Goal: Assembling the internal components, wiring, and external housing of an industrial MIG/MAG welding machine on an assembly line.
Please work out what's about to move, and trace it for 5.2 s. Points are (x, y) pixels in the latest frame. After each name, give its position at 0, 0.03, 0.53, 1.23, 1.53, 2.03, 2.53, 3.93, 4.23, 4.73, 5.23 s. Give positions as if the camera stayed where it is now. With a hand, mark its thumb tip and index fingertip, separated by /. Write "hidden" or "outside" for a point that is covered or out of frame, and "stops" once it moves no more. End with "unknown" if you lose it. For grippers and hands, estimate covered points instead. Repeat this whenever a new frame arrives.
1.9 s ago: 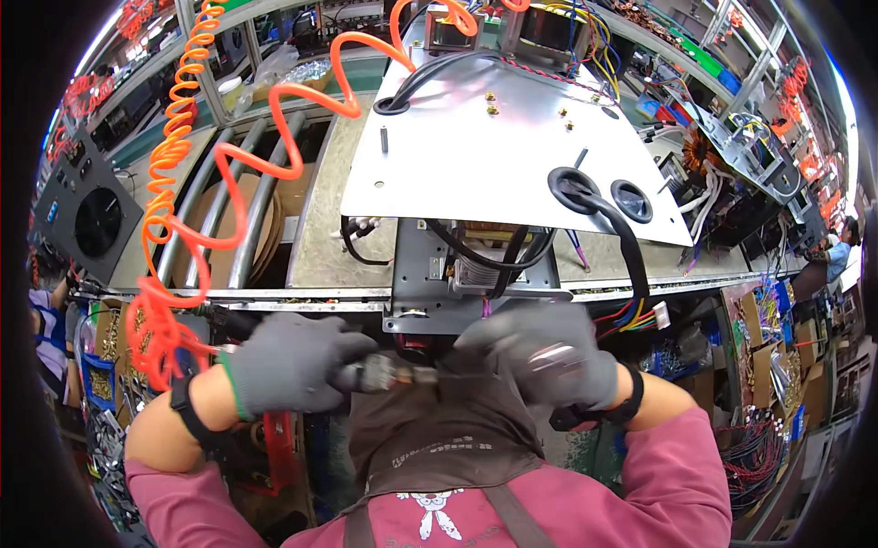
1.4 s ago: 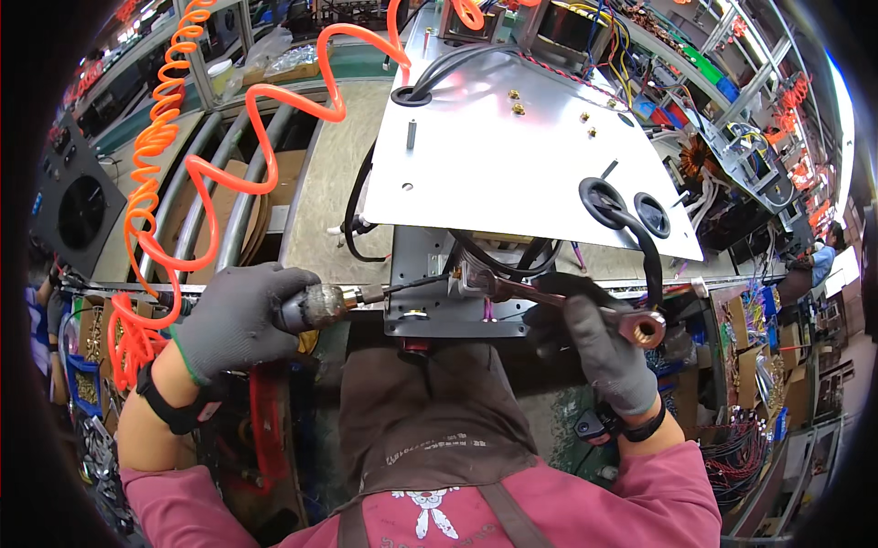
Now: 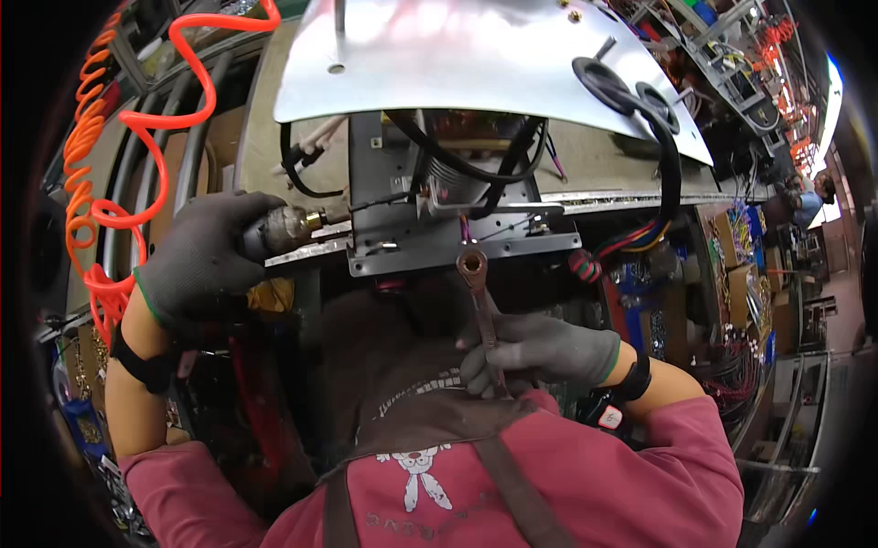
pneumatic screwdriver with orange coiled hose: (268, 234) (267, 233) (268, 230) (268, 235) (270, 230) (282, 228) (286, 223) stops
steel combination wrench: (484, 321) (483, 322) (511, 314) (495, 208) (493, 197) (498, 182) (504, 187) (514, 200) (510, 191) (526, 186) (522, 187)
left hand: (269, 265)/(281, 216) (269, 266)/(282, 217) (283, 260)/(283, 217) (264, 259)/(275, 211) (257, 258)/(278, 206) (264, 249)/(285, 207) (271, 244)/(280, 208) stops
right hand: (491, 351)/(464, 344) (494, 361)/(463, 346) (557, 360)/(502, 308) (506, 225)/(503, 223) (500, 223)/(475, 190) (478, 184)/(475, 206) (490, 236)/(463, 189) (452, 212)/(438, 193) (472, 195)/(437, 164) (456, 182)/(438, 176) (458, 183)/(443, 184)

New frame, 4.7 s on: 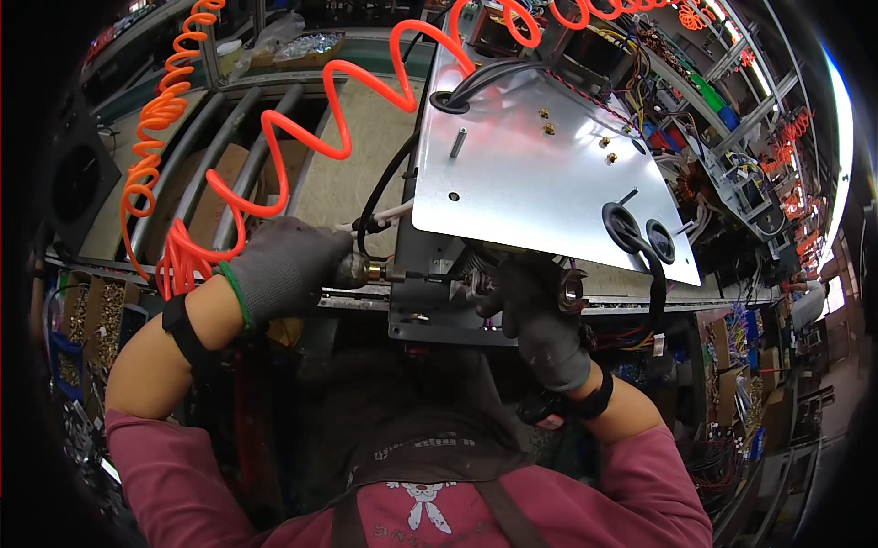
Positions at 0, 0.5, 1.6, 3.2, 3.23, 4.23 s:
pneumatic screwdriver with orange coiled hose: (340, 270) (340, 270) (340, 271) (652, 148) (656, 159) hidden
steel combination wrench: (549, 290) (545, 293) (528, 283) (569, 422) (571, 422) hidden
left hand: (322, 280)/(326, 253) (321, 283)/(325, 253) (314, 285)/(325, 253) (642, 150)/(636, 122) (650, 170)/(641, 146) (148, 458)/(137, 430)
right hand: (495, 278)/(480, 270) (498, 280)/(485, 278) (494, 264)/(485, 267) (616, 437)/(609, 436) (621, 435)/(613, 437) (496, 334)/(500, 309)

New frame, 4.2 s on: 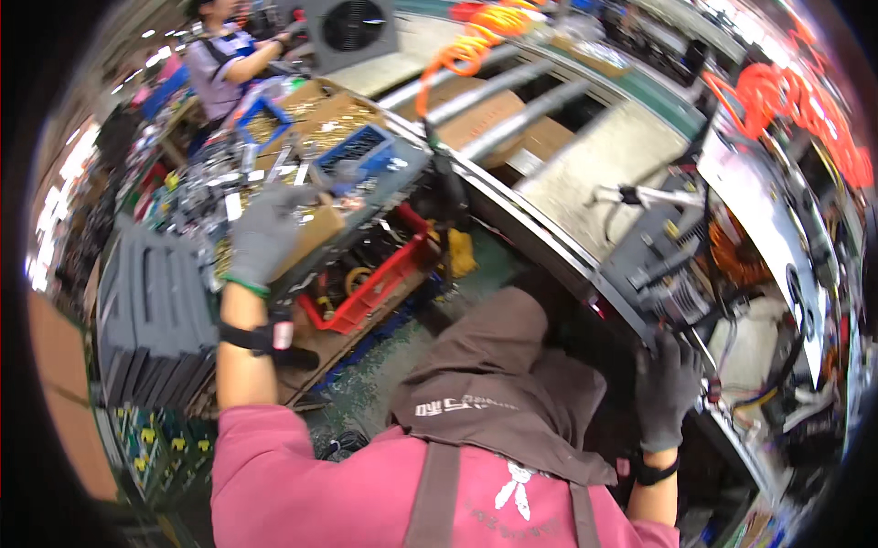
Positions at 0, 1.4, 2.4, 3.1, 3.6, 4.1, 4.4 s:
gray vented metal front panel: (144, 301) (144, 301) (102, 327) (92, 326) (85, 327) (74, 322) (83, 323)
left hand: (295, 215)/(307, 193) (286, 246)/(268, 207) (138, 365)/(114, 327) (116, 373)/(100, 343) (110, 373)/(95, 355) (79, 344)/(69, 328) (104, 378)/(93, 376)
right hand: (649, 355)/(667, 336) (626, 346)/(642, 327) (633, 345)/(644, 327) (293, 309)/(283, 297) (112, 352)/(116, 335) (79, 278)/(88, 305) (84, 287)/(84, 298)

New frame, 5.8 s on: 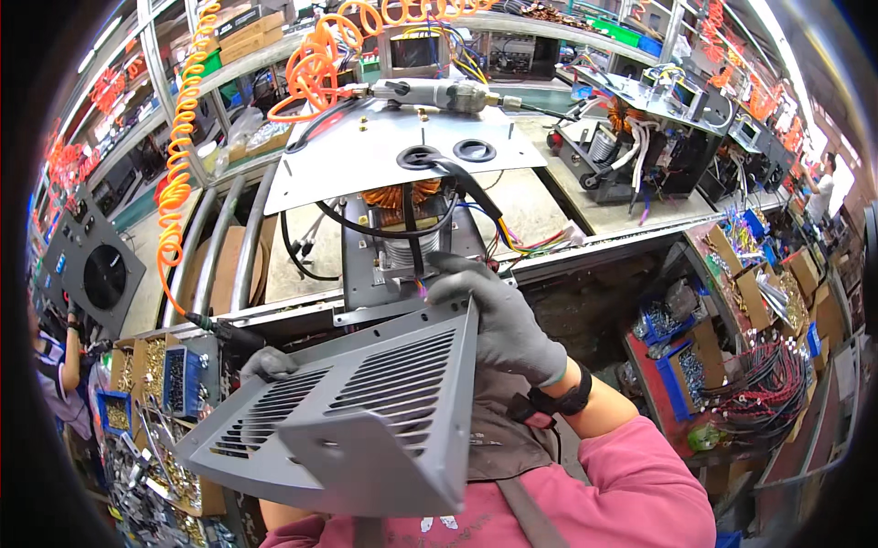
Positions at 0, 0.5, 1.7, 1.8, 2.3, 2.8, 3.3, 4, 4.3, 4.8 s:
pneumatic screwdriver with orange coiled hose: (439, 95) (439, 95) (439, 95) (439, 95) (439, 95) (439, 95) (450, 91) (435, 96) (422, 86) outside
gray vented metal front panel: (350, 397) (470, 386) (442, 343) (441, 341) (436, 315) (471, 298) (318, 317) (458, 313) (449, 298) (400, 297)
black-sleeved multicolor wire harness: (484, 201) (484, 201) (484, 201) (480, 195) (498, 124) (498, 114) (508, 140) stops
left hand: (280, 367)/(282, 374) (347, 349)/(342, 331) (350, 331)/(354, 334) (348, 330)/(353, 334) (365, 318)/(362, 314) (377, 315)/(375, 311) (388, 303)/(385, 301) (395, 334)/(390, 328) (393, 331)/(384, 319) (259, 316)/(250, 305)
right hand: (440, 340)/(438, 299) (526, 305)/(522, 294) (547, 240)/(527, 195) (519, 253)/(502, 237) (565, 112)/(549, 105) (545, 105)/(525, 100) (535, 104)/(520, 108) (488, 117)/(467, 117) (473, 113)/(457, 113) outside

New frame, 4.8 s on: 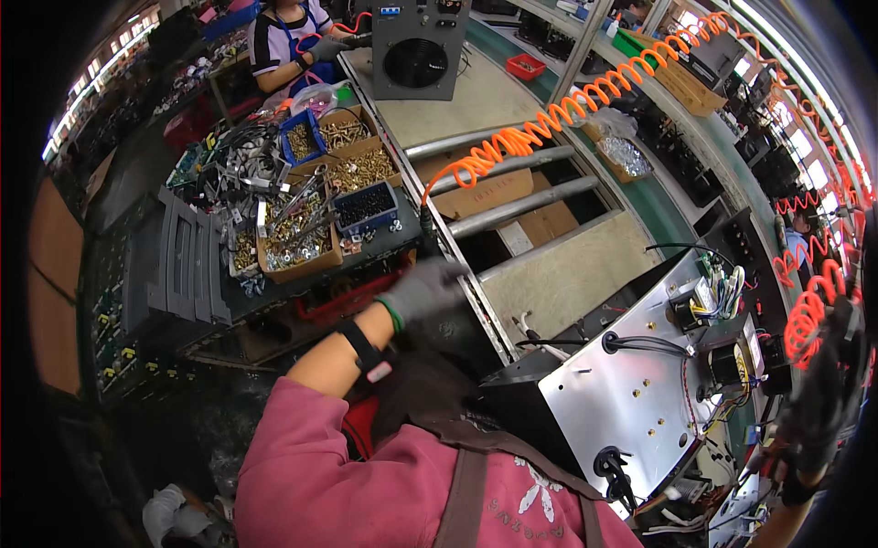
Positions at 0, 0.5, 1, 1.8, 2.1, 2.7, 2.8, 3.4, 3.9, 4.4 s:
pneumatic screwdriver with orange coiled hose: (823, 377) hidden (677, 526) (675, 486) (676, 459) (671, 451) (673, 450) (706, 463) (691, 528) outside
gray vented metal front panel: (514, 411) hidden hidden hidden hidden hidden hidden hidden hidden (496, 440)
small black screw: hidden hidden hidden hidden hidden (637, 328) (641, 326) (701, 322) (698, 388) (624, 437)
left hand: (462, 294)/(467, 274) (367, 208)/(356, 202) (359, 204)/(350, 198) (351, 191)/(347, 185) (503, 220)/(516, 214) (639, 306)/(648, 299) (647, 309)/(656, 299) (508, 363)/(515, 348) (497, 387)/(510, 370) (485, 390)/(506, 377)

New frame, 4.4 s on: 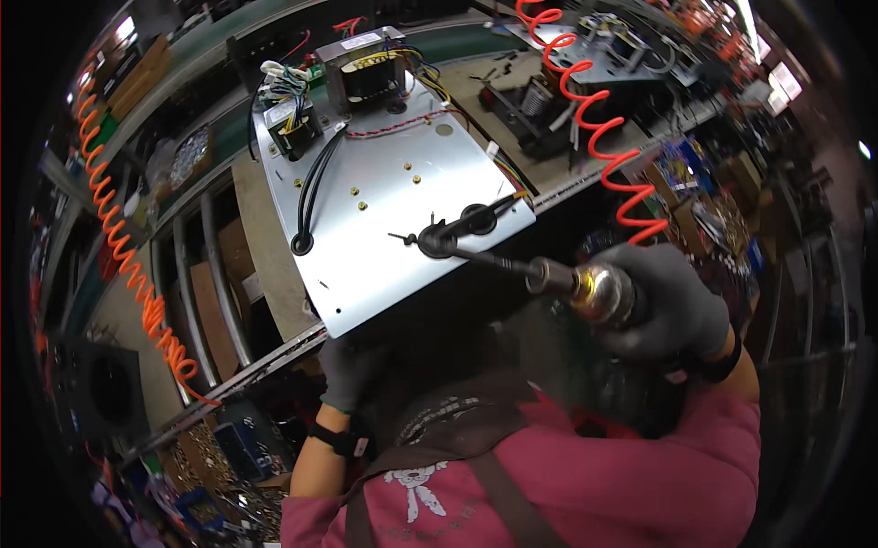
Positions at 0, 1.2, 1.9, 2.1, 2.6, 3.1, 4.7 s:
pneumatic screwdriver with orange coiled hose: (606, 295) (525, 361) (458, 324) (448, 315) (442, 316) (426, 309) (480, 333)
gray vented metal front panel: (439, 329) (382, 265) (364, 255) (369, 259) (370, 270) (365, 260) (367, 260)
small black screw: (402, 237) (451, 346) (411, 284) (399, 273) (390, 287) hidden hidden
left hand: (383, 347)/(369, 326) (364, 338)/(342, 325) (326, 338)/(307, 309) (331, 344)/(309, 313) (333, 353)/(312, 324) (324, 347)/(302, 317) (432, 318)/(432, 312)
right hand: (603, 330)/(590, 273) (524, 377)/(520, 352) (452, 344)/(450, 318) (443, 335)/(443, 308) (441, 336)/(438, 307) (415, 331)/(423, 293) (472, 350)/(478, 323)

